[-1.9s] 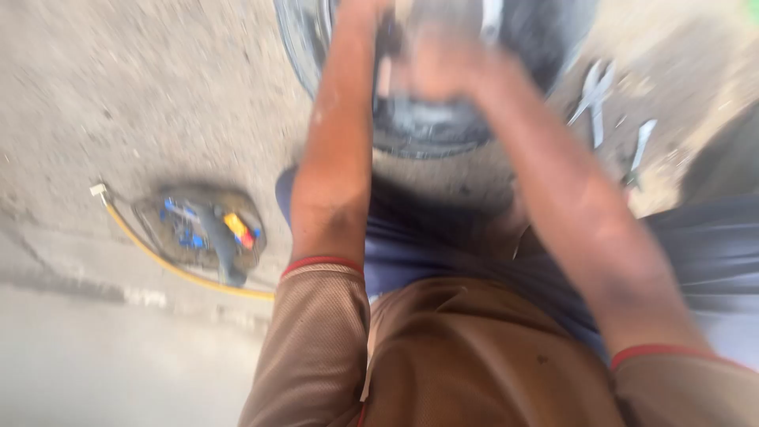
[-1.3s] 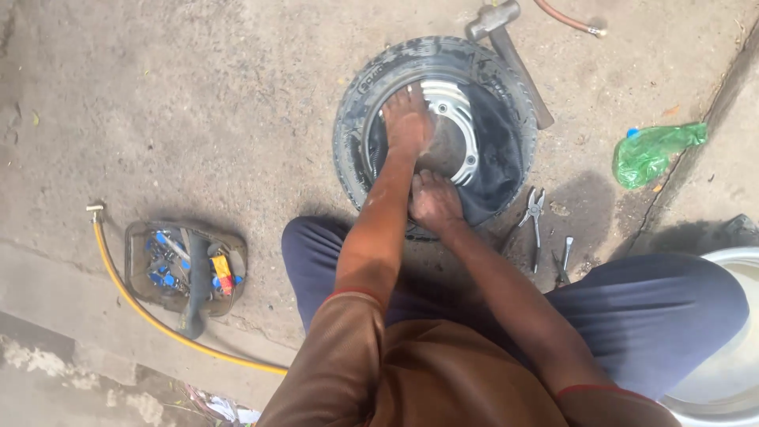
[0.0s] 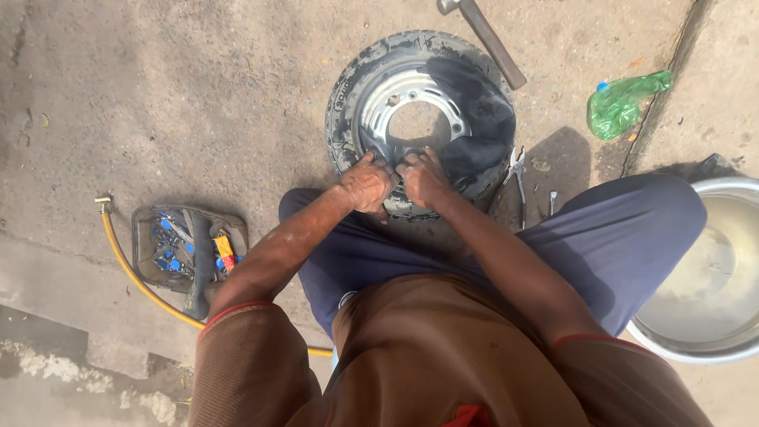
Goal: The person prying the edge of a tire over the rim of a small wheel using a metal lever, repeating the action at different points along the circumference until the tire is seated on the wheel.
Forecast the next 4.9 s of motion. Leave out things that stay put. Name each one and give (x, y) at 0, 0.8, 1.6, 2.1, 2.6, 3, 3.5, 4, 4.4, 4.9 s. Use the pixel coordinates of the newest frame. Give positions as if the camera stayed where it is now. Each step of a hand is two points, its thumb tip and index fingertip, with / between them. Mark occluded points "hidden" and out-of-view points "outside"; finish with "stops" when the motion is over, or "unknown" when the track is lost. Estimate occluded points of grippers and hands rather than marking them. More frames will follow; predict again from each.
small tire on silver rim: (420, 125) (431, 133) (424, 137) (431, 137) (428, 129) (428, 128) (433, 128) stops
black rubber inner tube: (482, 128) (488, 146) (462, 139) (455, 139) (447, 132) (450, 135) (461, 132) (457, 133) (462, 127) (454, 134)
left hand: (384, 222)/(390, 179) (376, 229)/(387, 179) (384, 228)/(384, 190) (374, 218)/(392, 181) (372, 219)/(376, 193) (376, 221)/(378, 196) (382, 202)/(387, 185) (372, 138)/(327, 113) (364, 148)/(345, 140) (348, 134)/(357, 142)
right hand: (407, 181)/(398, 169) (393, 217)/(413, 195) (399, 233)/(413, 190) (403, 238)/(414, 173) (402, 229)/(406, 181) (400, 226)/(411, 211) (407, 203)/(412, 197) (376, 144)/(368, 147) (379, 153)/(388, 137) (531, 55)/(509, 64)

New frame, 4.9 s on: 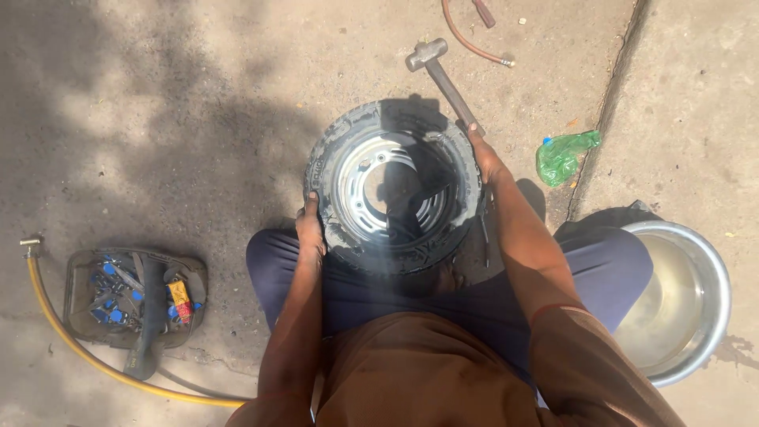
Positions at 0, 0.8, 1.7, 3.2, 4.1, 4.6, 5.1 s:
small tire on silver rim: (394, 186) (359, 188) (357, 177) (364, 178) (380, 195) (377, 200) (383, 203)
black rubber inner tube: (412, 190) (365, 208) (337, 202) (370, 242) (409, 246) (399, 244) (401, 247)
left hand: (311, 193)/(320, 199) (370, 238)/(362, 220) (365, 239)/(363, 223) (351, 245)/(355, 228) (328, 242)/(330, 238) (319, 281)/(343, 245) (323, 216)/(283, 196)
right hand: (473, 123)/(455, 130) (391, 209)/(394, 178) (367, 221)/(369, 213) (379, 280)/(374, 236) (334, 287)/(350, 240) (337, 292)/(344, 254) (324, 237)/(324, 245)

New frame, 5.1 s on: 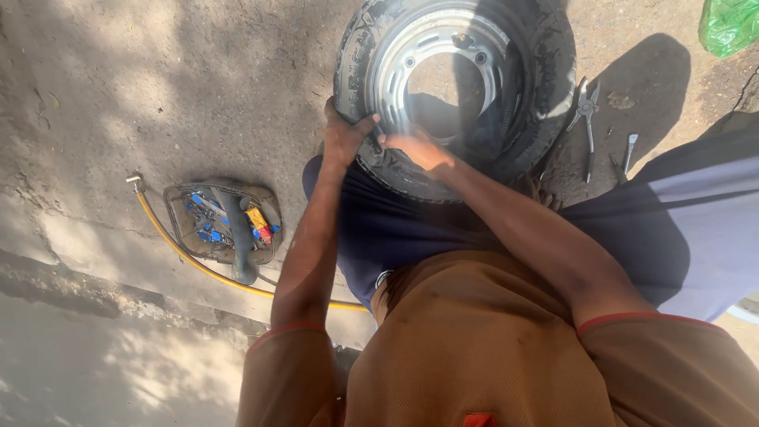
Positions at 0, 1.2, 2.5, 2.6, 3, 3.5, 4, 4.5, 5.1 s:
small tire on silver rim: (452, 90) (427, 70) (421, 82) (418, 87) (421, 81) (421, 89) (427, 79) (429, 81) (434, 88)
black rubber inner tube: (474, 145) (467, 107) hidden hidden hidden hidden hidden hidden hidden
left hand: (378, 114)/(331, 93) (474, 180)/(464, 124) (438, 152)/(431, 160) (437, 152)/(432, 163) (432, 184)/(424, 165) (431, 174)/(434, 162) (390, 156)/(396, 140) (391, 150)/(393, 147) (396, 170)/(395, 143)
right hand: (381, 140)/(382, 148) (469, 115)/(468, 104) (487, 183)/(446, 128) (480, 184)/(446, 135) (456, 166)/(473, 139) (448, 185)/(466, 162) (427, 154)/(427, 141) (418, 181)/(422, 154) (420, 153)/(420, 147)

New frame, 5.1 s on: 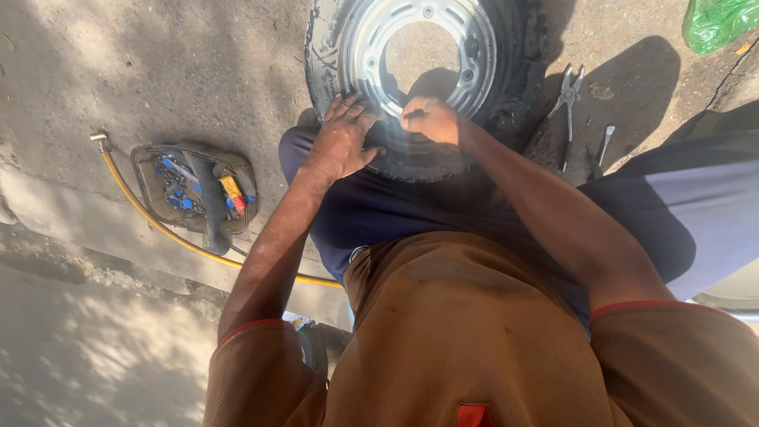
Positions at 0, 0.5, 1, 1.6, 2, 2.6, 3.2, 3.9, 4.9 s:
small tire on silver rim: (423, 64) (416, 59) (422, 60) (421, 62) (431, 64) (423, 55) (441, 77) (418, 50) (423, 63)
left hand: (379, 146)/(379, 117) (379, 135)/(387, 129) (381, 141)/(393, 125) (420, 171)/(417, 133) (417, 149)/(415, 154) (410, 142)/(398, 101) (366, 63)/(333, 20) (346, 59)/(287, 30) (357, 73)/(299, 23)
right hand: (404, 131)/(403, 125) (417, 171)/(423, 133) (417, 162)/(423, 134) (434, 154)/(449, 134) (436, 177)/(448, 157) (428, 154)/(434, 136) (399, 131)/(399, 126) (356, 107)/(357, 118) (353, 110)/(362, 110)

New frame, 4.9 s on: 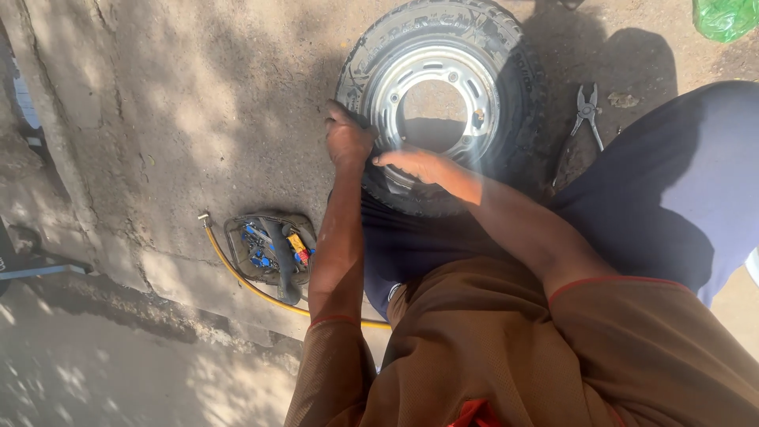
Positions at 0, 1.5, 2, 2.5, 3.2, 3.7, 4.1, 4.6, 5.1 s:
small tire on silver rim: (435, 109) (451, 103) (437, 116) (467, 107) (469, 106) (470, 111) (467, 106) (469, 97) (412, 91)
left hand: (377, 130)/(324, 100) (381, 146)/(365, 105) (369, 187)/(385, 157) (451, 211)/(444, 168) (405, 132)/(355, 95) (406, 133)/(354, 101) (407, 128)/(357, 103) (388, 123)/(385, 133) (347, 86)/(326, 85)
right hand: (378, 161)/(389, 158) (395, 115)/(400, 117) (396, 204)/(410, 181) (471, 182)/(478, 170) (410, 122)/(413, 126) (416, 107)/(413, 129) (448, 114)/(439, 121) (555, 36)/(589, 38) (488, 91)/(487, 89)

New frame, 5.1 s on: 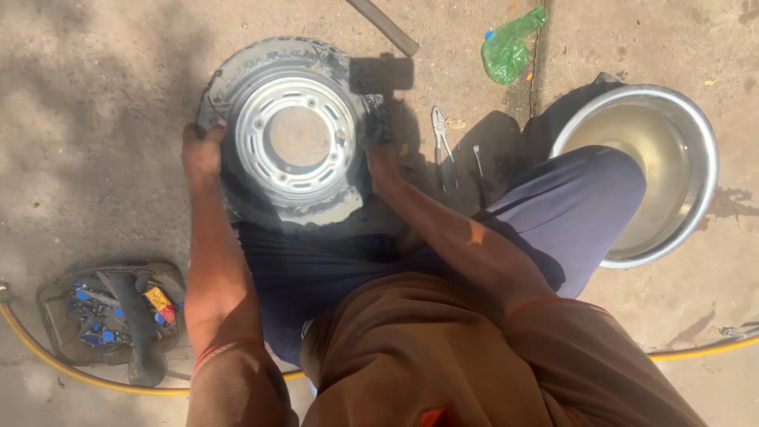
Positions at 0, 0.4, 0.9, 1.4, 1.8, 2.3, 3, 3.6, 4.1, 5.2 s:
small tire on silver rim: (294, 135) (275, 112) (280, 131) (286, 136) (275, 135) (294, 127) (298, 128) (297, 122) (298, 129) (297, 121)
metal tire lever: (479, 168) (479, 168) (469, 137) (553, 48) (476, 61) (336, 83) (165, 245) (600, 34) (551, 73) (279, 207)
left hand: (223, 127)/(198, 126) (229, 144)/(160, 122) (230, 156)/(164, 141) (239, 158)/(177, 147) (230, 157)/(170, 151) (201, 137)/(203, 149) (200, 143)/(209, 152) (206, 135)/(208, 151) (212, 136)/(208, 154) (205, 129)/(200, 140)
right hand: (364, 136)/(363, 136) (470, 130)/(482, 128) (482, 144)/(493, 143) (602, 51)/(599, 52) (629, 103)/(630, 120) (448, 56)/(450, 46) (305, 183)/(268, 181) (626, 28)/(623, 20) (600, 52)/(603, 32) (388, 148)/(400, 147)

